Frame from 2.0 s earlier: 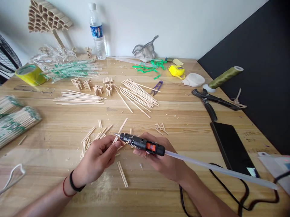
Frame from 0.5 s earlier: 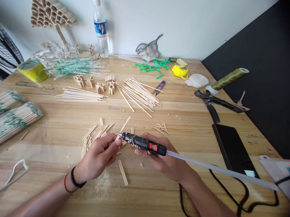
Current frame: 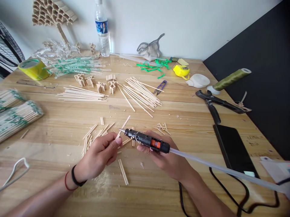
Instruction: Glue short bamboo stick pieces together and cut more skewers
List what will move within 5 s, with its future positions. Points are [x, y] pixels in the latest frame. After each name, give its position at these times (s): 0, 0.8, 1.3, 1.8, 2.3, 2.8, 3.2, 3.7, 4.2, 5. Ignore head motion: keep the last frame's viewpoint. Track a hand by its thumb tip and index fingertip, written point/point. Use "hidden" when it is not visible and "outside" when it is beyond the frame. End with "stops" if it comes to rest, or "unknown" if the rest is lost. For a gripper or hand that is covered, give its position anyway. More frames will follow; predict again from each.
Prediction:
black hot glue gun: [146, 140] [144, 140] [149, 136] [149, 136] [147, 139] [147, 137] [149, 136] [154, 132] [155, 132] [158, 131]
right hand: [138, 144]/[142, 148] [136, 146]/[143, 150] [140, 141]/[146, 147] [140, 141]/[146, 146] [139, 143]/[145, 148] [139, 143]/[145, 147] [141, 141]/[148, 146] [143, 137]/[150, 143] [145, 135]/[151, 141] [146, 134]/[152, 140]

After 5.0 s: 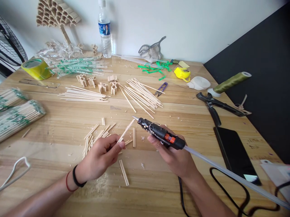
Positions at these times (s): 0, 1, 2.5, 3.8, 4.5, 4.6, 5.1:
black hot glue gun: [159, 133] [151, 139] [147, 145] [151, 140] [148, 143] [144, 147] [152, 140]
left hand: [126, 141]/[117, 154] [123, 139]/[121, 153] [121, 138]/[122, 154] [122, 139]/[121, 155] [122, 138]/[121, 154] [121, 139]/[120, 154] [122, 138]/[123, 153]
right hand: [147, 135]/[154, 142] [142, 142]/[147, 148] [139, 148]/[144, 151] [139, 145]/[145, 150] [137, 148]/[144, 152] [136, 149]/[142, 153] [140, 145]/[145, 149]

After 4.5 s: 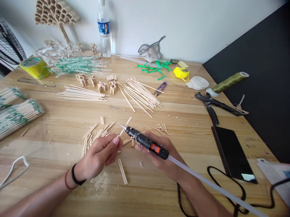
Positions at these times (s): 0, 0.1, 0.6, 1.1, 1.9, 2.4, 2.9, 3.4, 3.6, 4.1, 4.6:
black hot glue gun: [146, 142] [142, 146] [150, 139] [149, 139] [151, 141] [149, 143] [148, 145] [144, 147] [147, 143] [147, 144] [154, 142]
left hand: [120, 137]/[119, 153] [119, 137]/[119, 153] [120, 137]/[121, 152] [125, 141]/[115, 155] [123, 139]/[125, 153] [125, 143]/[116, 157] [124, 141]/[122, 156] [122, 140]/[122, 157] [124, 142]/[118, 157] [124, 143]/[119, 156] [121, 138]/[114, 154]
right hand: [135, 146]/[142, 151] [134, 148]/[140, 151] [138, 143]/[143, 148] [139, 142]/[144, 147] [140, 144]/[144, 149] [138, 146]/[142, 151] [138, 147]/[142, 151] [135, 150]/[140, 154] [137, 146]/[141, 150] [138, 147]/[143, 152] [142, 144]/[146, 149]

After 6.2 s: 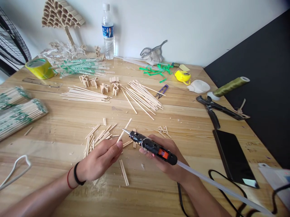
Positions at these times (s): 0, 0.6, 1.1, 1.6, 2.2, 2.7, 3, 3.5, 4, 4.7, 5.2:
black hot glue gun: [152, 146] [150, 148] [149, 149] [152, 146] [156, 142] [153, 144] [164, 140] [154, 144] [151, 144] [148, 147] [151, 146]
short bamboo stick piece: [125, 130] [125, 132] [126, 132] [126, 132] [126, 133] [127, 134] [126, 133] [123, 137] [125, 135] [127, 136] [128, 133]
left hand: [124, 140]/[114, 159] [125, 141]/[115, 160] [125, 143]/[115, 159] [125, 143]/[114, 160] [125, 144]/[115, 161] [125, 145]/[114, 160] [125, 145]/[114, 160] [129, 149]/[117, 158] [127, 145]/[123, 160] [127, 145]/[122, 160] [124, 142]/[118, 159]
right hand: [142, 151]/[144, 155] [140, 151]/[143, 156] [141, 151]/[143, 155] [142, 148]/[146, 154] [145, 145]/[149, 151] [144, 145]/[148, 150] [148, 141]/[153, 147] [144, 145]/[148, 151] [141, 148]/[145, 153] [141, 148]/[145, 155] [143, 147]/[146, 153]

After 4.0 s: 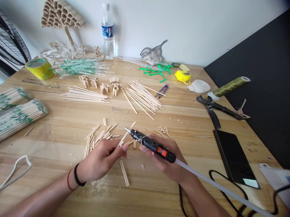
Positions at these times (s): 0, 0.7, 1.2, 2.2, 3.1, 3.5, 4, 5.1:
black hot glue gun: [151, 145] [148, 147] [150, 146] [154, 146] [156, 141] [156, 139] [151, 142] [155, 141]
short bamboo stick piece: [125, 136] [126, 136] [128, 133] [128, 131] [129, 131] [129, 132] stops
left hand: [127, 145]/[123, 160] [127, 145]/[122, 160] [124, 142]/[117, 160] [124, 141]/[114, 158] [125, 142]/[115, 156] [126, 142]/[115, 155] [126, 142]/[119, 153] [126, 142]/[123, 150]
right hand: [141, 149]/[145, 154] [141, 149]/[145, 155] [143, 148]/[146, 154] [145, 148]/[147, 153] [145, 144]/[148, 149] [144, 142]/[147, 148] [142, 145]/[146, 152] [144, 144]/[148, 151]

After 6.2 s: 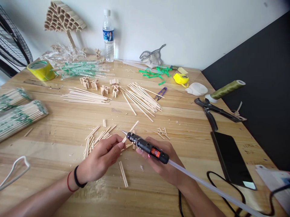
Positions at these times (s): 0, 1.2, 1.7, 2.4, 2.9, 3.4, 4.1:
black hot glue gun: [146, 146] [156, 123] [151, 124] stops
short bamboo stick piece: [130, 132] [127, 128] [128, 130] [130, 132] [140, 143] [142, 146] [142, 149]
short bamboo stick piece: [134, 145] [134, 145] [134, 145] [139, 149] [139, 150] [141, 151] [142, 151]
left hand: [125, 142]/[122, 152] [122, 137]/[126, 148] [123, 140]/[129, 144] [125, 144]/[129, 149] [129, 152]/[132, 158] [132, 157]/[130, 164] [130, 156]/[124, 168]
right hand: [140, 148]/[143, 154] [160, 132]/[157, 125] [136, 142]/[133, 129] [148, 147]/[150, 145] [151, 149]/[151, 153] [154, 150]/[154, 149] [150, 147]/[150, 143]

